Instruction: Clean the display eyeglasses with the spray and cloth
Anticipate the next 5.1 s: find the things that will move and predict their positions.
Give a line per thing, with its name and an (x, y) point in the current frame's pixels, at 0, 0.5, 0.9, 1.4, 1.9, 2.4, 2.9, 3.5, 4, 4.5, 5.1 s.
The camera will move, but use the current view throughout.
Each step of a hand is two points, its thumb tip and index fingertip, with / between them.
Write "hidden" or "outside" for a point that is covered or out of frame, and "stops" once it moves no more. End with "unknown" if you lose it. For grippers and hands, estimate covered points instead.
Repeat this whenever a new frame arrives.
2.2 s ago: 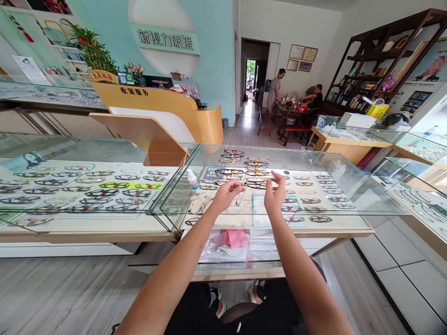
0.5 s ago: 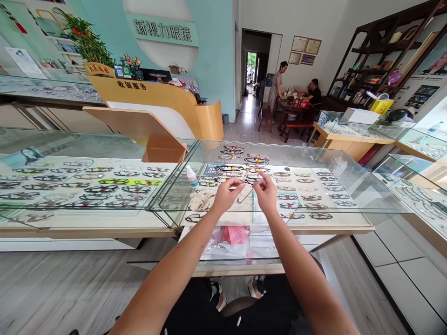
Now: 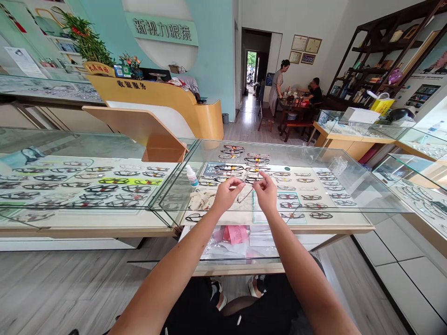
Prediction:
thin metal-frame eyeglasses: (248, 186) (248, 186) (246, 183) (243, 182) (242, 185) (241, 185) (242, 184) (237, 188) (235, 192) (237, 190) (243, 186)
small white spray bottle with blue label: (192, 176) (192, 176) (192, 176) (192, 176) (192, 176) (187, 179) (192, 175) (219, 184) (225, 184) (227, 185) (230, 185)
left hand: (244, 184)/(243, 186) (244, 183)/(242, 186) (238, 178)/(236, 181) (235, 177)/(232, 178) (243, 183)/(242, 182) (188, 168)/(192, 175) (200, 172)/(196, 171) (213, 166)/(224, 186) (225, 173)/(231, 188) unknown
right hand: (255, 184)/(258, 173) (255, 183)/(258, 173) (260, 183)/(260, 173) (251, 184)/(252, 178) (241, 190)/(239, 183) (245, 188)/(244, 180) (248, 186)/(245, 179) (244, 189)/(237, 184) (241, 191)/(233, 189) (244, 189)/(236, 186) (251, 184)/(244, 180)

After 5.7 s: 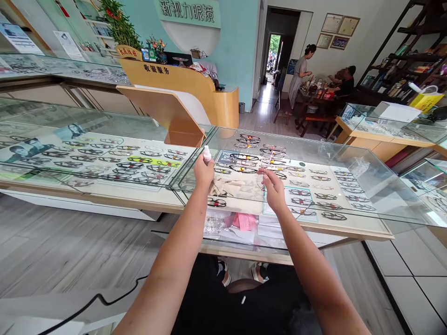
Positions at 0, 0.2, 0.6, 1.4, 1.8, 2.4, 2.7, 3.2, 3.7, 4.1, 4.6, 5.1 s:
beige cleaning cloth: (236, 189) (236, 189) (236, 189) (244, 178) (239, 179) (243, 185) (244, 185) (248, 188) (266, 195) (278, 194) (282, 193) (279, 191)
left hand: (212, 160)/(209, 155) (210, 161)/(205, 154) (207, 157)/(192, 145) (236, 169)/(233, 172) (238, 163)/(239, 164) (242, 167)/(242, 167) (240, 166)/(239, 165) (242, 163)/(240, 164) (253, 163)/(251, 166) (258, 161)/(250, 165) (250, 157)/(253, 164) (255, 162)/(250, 160)
right hand: (265, 176)/(258, 171) (264, 176)/(258, 171) (264, 176)/(257, 172) (263, 177)/(256, 172) (262, 177)/(256, 173) (262, 177)/(255, 173) (260, 178)/(254, 173) (259, 179)/(253, 175) (257, 179)/(250, 177) (256, 180)/(248, 179) (257, 179)/(249, 179) (257, 179)/(252, 182)

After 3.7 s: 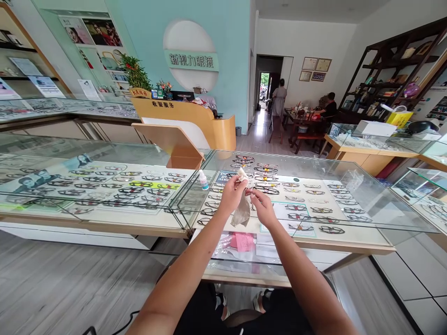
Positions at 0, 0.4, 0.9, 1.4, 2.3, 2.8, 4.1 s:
beige cleaning cloth: (242, 198) (244, 199) (246, 199) (247, 199) (250, 203) (251, 197) (243, 185)
right hand: (251, 195)/(245, 193) (250, 196)/(243, 195) (250, 195)/(244, 195) (251, 195)/(247, 198) (250, 195)/(243, 196) (250, 196)/(242, 195) (246, 199)/(239, 202)

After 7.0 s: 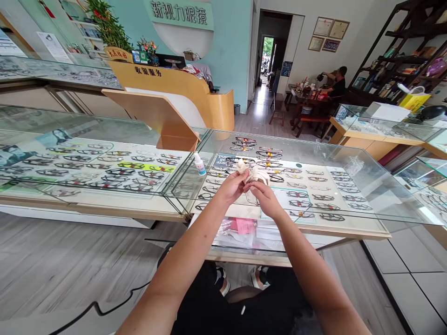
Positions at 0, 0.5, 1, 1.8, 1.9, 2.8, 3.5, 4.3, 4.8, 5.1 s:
thin metal-frame eyeglasses: (249, 186) (250, 186) (249, 186) (249, 186) (249, 186) (250, 187) (249, 187) (252, 187) (252, 184) (263, 180)
left hand: (252, 170)/(248, 177) (247, 167)/(248, 166) (244, 163)/(243, 163) (249, 170)/(252, 168) (249, 170)/(251, 166) (253, 171)/(249, 176) (249, 165)/(247, 175) (254, 172)/(250, 173) (244, 161)/(248, 173) (247, 165)/(252, 171)
right hand: (251, 187)/(243, 191) (252, 187)/(244, 191) (251, 187)/(243, 191) (251, 185)/(244, 190) (251, 185)/(244, 189) (250, 187)/(243, 193) (249, 187)/(243, 193) (253, 184)/(250, 193) (254, 183)/(245, 187) (273, 176)/(261, 176)

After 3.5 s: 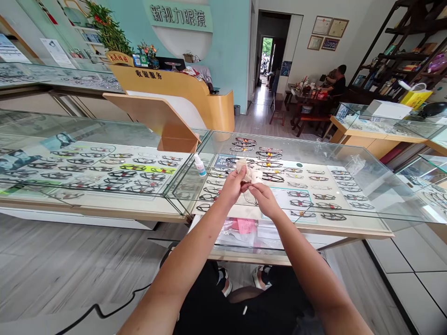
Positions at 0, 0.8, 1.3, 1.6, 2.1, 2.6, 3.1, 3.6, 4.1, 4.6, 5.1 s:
thin metal-frame eyeglasses: (249, 187) (251, 187) (252, 184) (263, 181) (259, 183) (259, 186) (263, 181) stops
beige cleaning cloth: (249, 173) (249, 173) (249, 171) (255, 174) (256, 182) (258, 181) (260, 182) (261, 187) stops
left hand: (249, 165)/(247, 176) (253, 172)/(250, 173) (243, 162)/(248, 174) (247, 165)/(252, 171) (258, 178)/(263, 184) (268, 189)/(267, 187) (267, 187)/(260, 172) (267, 184)/(264, 181) (264, 179)/(260, 178) (266, 183)/(267, 181) (266, 190)/(268, 180)
right hand: (249, 187)/(243, 193) (253, 185)/(250, 193) (254, 184)/(245, 187) (272, 176)/(261, 176) (263, 178)/(254, 178) (260, 180)/(262, 187) (268, 178)/(268, 184) (267, 175)/(260, 174) stops

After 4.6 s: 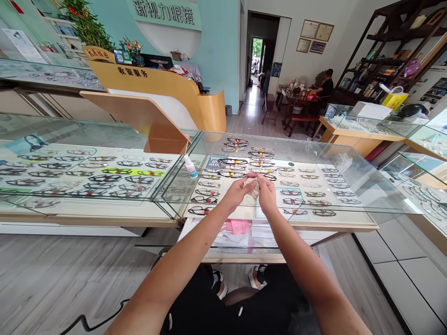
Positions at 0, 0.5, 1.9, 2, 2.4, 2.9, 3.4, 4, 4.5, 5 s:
left hand: (258, 183)/(259, 181) (258, 190)/(260, 180) (255, 183)/(256, 176) (254, 181)/(256, 176) (252, 179)/(252, 180) (255, 184)/(256, 178) (253, 182)/(253, 179) (256, 189)/(258, 180) (251, 178)/(252, 179) (242, 172)/(242, 180)
right hand: (258, 175)/(247, 178) (259, 175)/(249, 176) (256, 175)/(247, 179) (256, 175)/(247, 180) (256, 175)/(248, 178) (256, 177)/(246, 180) (253, 177)/(244, 183) (257, 174)/(249, 177) (260, 174)/(252, 175) (270, 171)/(258, 171)

